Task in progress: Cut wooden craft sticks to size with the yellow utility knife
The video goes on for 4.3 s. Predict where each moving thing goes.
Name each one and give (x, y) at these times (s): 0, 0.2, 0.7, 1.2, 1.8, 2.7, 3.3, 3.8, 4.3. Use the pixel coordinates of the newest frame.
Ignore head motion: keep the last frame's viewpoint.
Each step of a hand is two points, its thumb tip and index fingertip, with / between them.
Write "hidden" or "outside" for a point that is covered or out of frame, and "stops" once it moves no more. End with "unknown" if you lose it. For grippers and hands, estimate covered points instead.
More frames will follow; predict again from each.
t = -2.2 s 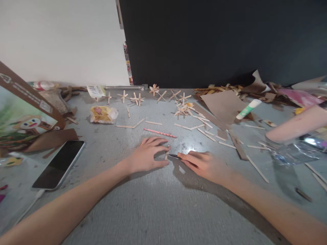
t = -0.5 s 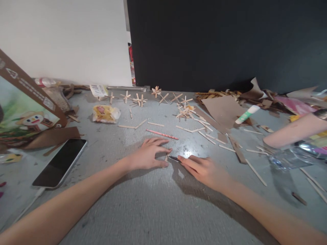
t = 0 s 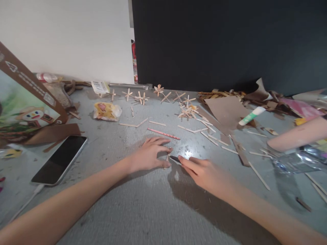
yellow utility knife: (183, 162) (184, 165) (189, 170) (192, 154) (193, 156) (190, 155) (187, 158) (186, 159) (185, 161)
short wooden craft stick: (168, 157) (169, 158) (168, 157) (167, 154) (168, 151) (173, 147) (173, 150) stops
left hand: (172, 168)/(173, 154) (173, 167)/(171, 155) (173, 168)/(171, 154) (173, 167)/(172, 147) (165, 146)/(165, 144) (170, 156)/(170, 160) (171, 160)/(176, 153) stops
right hand: (188, 166)/(177, 161) (184, 166)/(176, 163) (181, 163)/(180, 163) (188, 156)/(186, 154) (189, 158)/(186, 156) (190, 159)/(183, 151) (189, 161)/(182, 154) (187, 161)/(178, 156) (186, 164)/(178, 157)

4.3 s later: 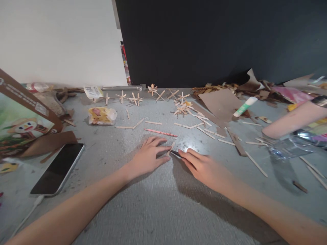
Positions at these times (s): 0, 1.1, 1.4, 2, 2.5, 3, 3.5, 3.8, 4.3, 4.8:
yellow utility knife: (183, 157) (188, 152) (188, 154) (185, 157) (184, 159) (185, 159) (183, 157) (183, 156) stops
left hand: (170, 158)/(172, 149) (169, 156)/(166, 159) (166, 152)/(161, 160) (166, 152)/(161, 160) (168, 154)/(162, 162) (167, 154)/(162, 163) (167, 154)/(162, 163) (168, 157)/(163, 166) (171, 159)/(172, 148) (170, 159)/(172, 148)
right hand: (185, 160)/(176, 154) (188, 155)/(180, 149) (188, 156)/(181, 150) (186, 159)/(178, 155) (185, 160)/(179, 155) (185, 160)/(179, 155) (185, 160)/(186, 162) (187, 159)/(186, 157) (190, 156)/(185, 154) (192, 158)/(184, 155)

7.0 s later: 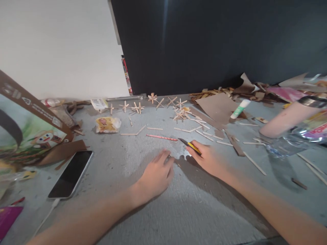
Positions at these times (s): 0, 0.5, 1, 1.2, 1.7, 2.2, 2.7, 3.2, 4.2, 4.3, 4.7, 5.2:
yellow utility knife: (191, 146) (190, 146) (187, 148) (180, 150) (173, 143) stops
short wooden craft stick: (169, 157) (170, 150) (171, 143) (166, 140) (162, 138) (162, 137) (163, 139) (163, 139) (163, 139) (163, 140) (164, 140) (162, 138)
left hand: (170, 164)/(176, 161) (169, 157)/(168, 155) (165, 149)/(168, 152) (166, 145)/(167, 151) (164, 144)/(163, 147) (163, 142)/(161, 150) (163, 143)/(163, 150) (163, 143)/(164, 152) (164, 144)/(164, 152) (164, 144)/(165, 153) (165, 145)/(165, 155) (163, 143)/(164, 152)
right hand: (187, 147)/(195, 154) (186, 149)/(195, 155) (186, 149)/(178, 146) (182, 152)/(172, 146) (175, 143)/(164, 141) (174, 144)/(164, 142) (175, 144)/(164, 141) (175, 145)/(164, 143) (176, 144)/(164, 143) (176, 144)/(164, 143) (177, 145)/(165, 143) (175, 145)/(164, 140)

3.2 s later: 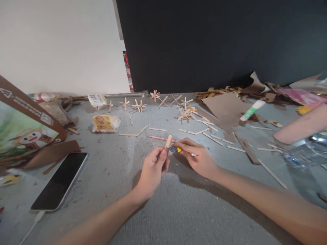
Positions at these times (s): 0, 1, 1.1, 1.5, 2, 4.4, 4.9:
short wooden craft stick: (168, 143) (168, 144) (169, 144) (170, 145) (167, 142) (155, 137) (156, 137)
left hand: (169, 148)/(168, 158) (170, 150)/(169, 158) (171, 150)/(170, 159) (171, 151)/(170, 162) (169, 148)/(169, 157) (160, 143)/(159, 149) (161, 142)/(160, 149)

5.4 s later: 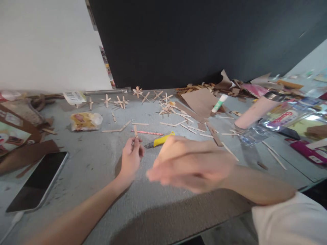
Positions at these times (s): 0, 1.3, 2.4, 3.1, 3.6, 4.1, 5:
short wooden craft stick: (136, 132) (146, 138) (147, 145) (151, 150) (151, 150) (151, 151) (150, 148)
left hand: (140, 137)/(141, 143) (149, 144)/(150, 148) (148, 148)/(150, 145) (156, 156)/(154, 144) stops
right hand: (161, 173)/(139, 168) (166, 143)/(158, 138) (165, 143)/(158, 139) (166, 144)/(158, 143) (164, 145)/(158, 145) (163, 145)/(158, 146) (162, 148)/(161, 148)

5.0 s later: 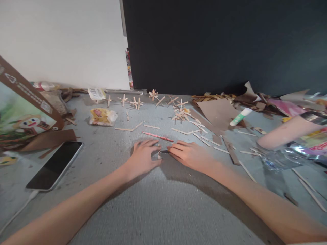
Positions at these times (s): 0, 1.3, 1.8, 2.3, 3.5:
right hand: (172, 153)/(170, 153) (164, 153)/(174, 158) (165, 153)/(174, 159) (165, 154)/(174, 158) (165, 155)/(173, 161)

